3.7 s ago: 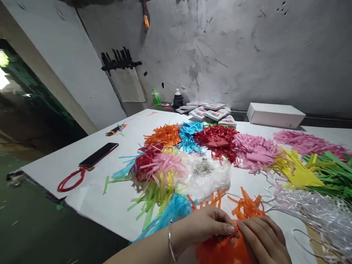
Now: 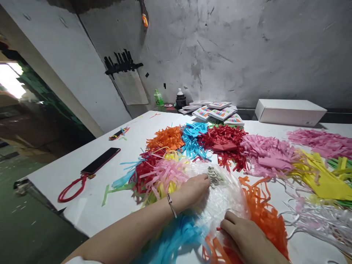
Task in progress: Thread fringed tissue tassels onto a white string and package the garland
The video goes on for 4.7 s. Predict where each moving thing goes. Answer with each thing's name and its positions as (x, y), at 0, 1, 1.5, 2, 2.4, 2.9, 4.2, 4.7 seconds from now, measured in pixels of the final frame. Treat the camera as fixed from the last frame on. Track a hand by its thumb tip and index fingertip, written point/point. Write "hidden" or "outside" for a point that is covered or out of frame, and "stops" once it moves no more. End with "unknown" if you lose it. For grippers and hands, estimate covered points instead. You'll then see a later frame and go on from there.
orange fringed tissue tassel: (223, 242) (226, 249) (227, 254) (228, 256) (228, 257) (228, 255) (181, 167) (171, 157)
orange fringed tissue tassel: (267, 219) (267, 219) (267, 219) (267, 219) (267, 219) (267, 219) (252, 242) (261, 253)
left hand: (207, 189)/(210, 194) (231, 233)/(227, 241) (233, 243)/(228, 245) (236, 250)/(227, 251) (237, 249)/(230, 250) (227, 244)/(228, 250) (159, 171)/(160, 163) outside
right hand: (233, 237)/(223, 237) (234, 245)/(234, 256) (235, 252)/(230, 261) unknown

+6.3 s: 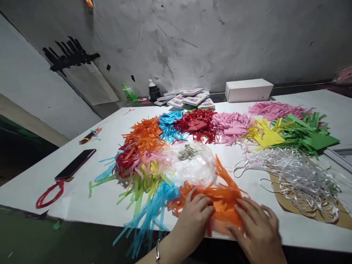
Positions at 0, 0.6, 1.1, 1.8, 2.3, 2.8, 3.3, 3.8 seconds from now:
orange fringed tissue tassel: (221, 202) (222, 201) (218, 197) (213, 193) (209, 190) (213, 194) (213, 191) (205, 188)
left hand: (210, 213)/(218, 214) (208, 209)/(215, 211) (203, 211)/(213, 210) (208, 214)/(214, 211) (185, 194)/(192, 194) (201, 196)/(209, 196) (198, 190)/(204, 190) (189, 185)/(198, 178)
right hand: (236, 220)/(237, 208) (270, 203)/(276, 193) (249, 202)/(238, 188) (217, 224)/(210, 207) (236, 212)/(229, 204) (228, 198)/(228, 205) (228, 189)/(229, 191) (221, 201)/(215, 199)

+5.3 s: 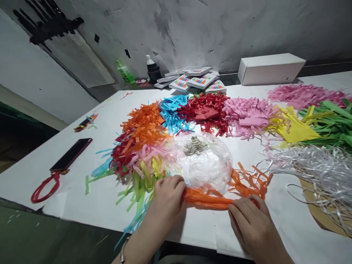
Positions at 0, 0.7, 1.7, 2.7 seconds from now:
orange fringed tissue tassel: (208, 200) (223, 216) (221, 215) (226, 218)
left hand: (180, 195)/(187, 193) (212, 213)/(217, 216) (213, 215)/(216, 218) (218, 218)/(216, 221)
right hand: (235, 209)/(227, 209) (248, 222)/(233, 217) (230, 216)/(225, 224) (243, 223)/(234, 218)

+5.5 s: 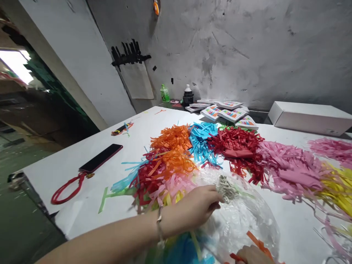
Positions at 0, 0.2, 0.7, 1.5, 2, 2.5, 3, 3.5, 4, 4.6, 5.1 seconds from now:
left hand: (218, 209)/(225, 211) (221, 203)/(222, 210) (230, 219)/(230, 217) outside outside outside outside outside outside outside outside

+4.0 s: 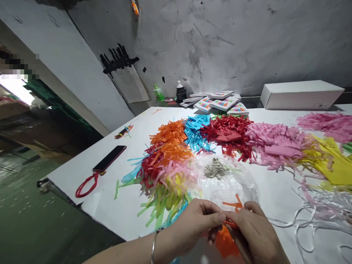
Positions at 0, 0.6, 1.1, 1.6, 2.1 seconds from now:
orange fringed tissue tassel: (227, 235) (228, 240) (230, 242) (229, 239) (226, 231)
left hand: (228, 216)/(227, 226) (228, 223)/(224, 232) (229, 223)/(229, 228) (225, 215)/(224, 219) (223, 213)/(219, 215)
right hand: (232, 226)/(221, 213) (233, 228)/(224, 228) (233, 227)/(218, 223) (229, 220)/(223, 205) (230, 236)/(230, 230)

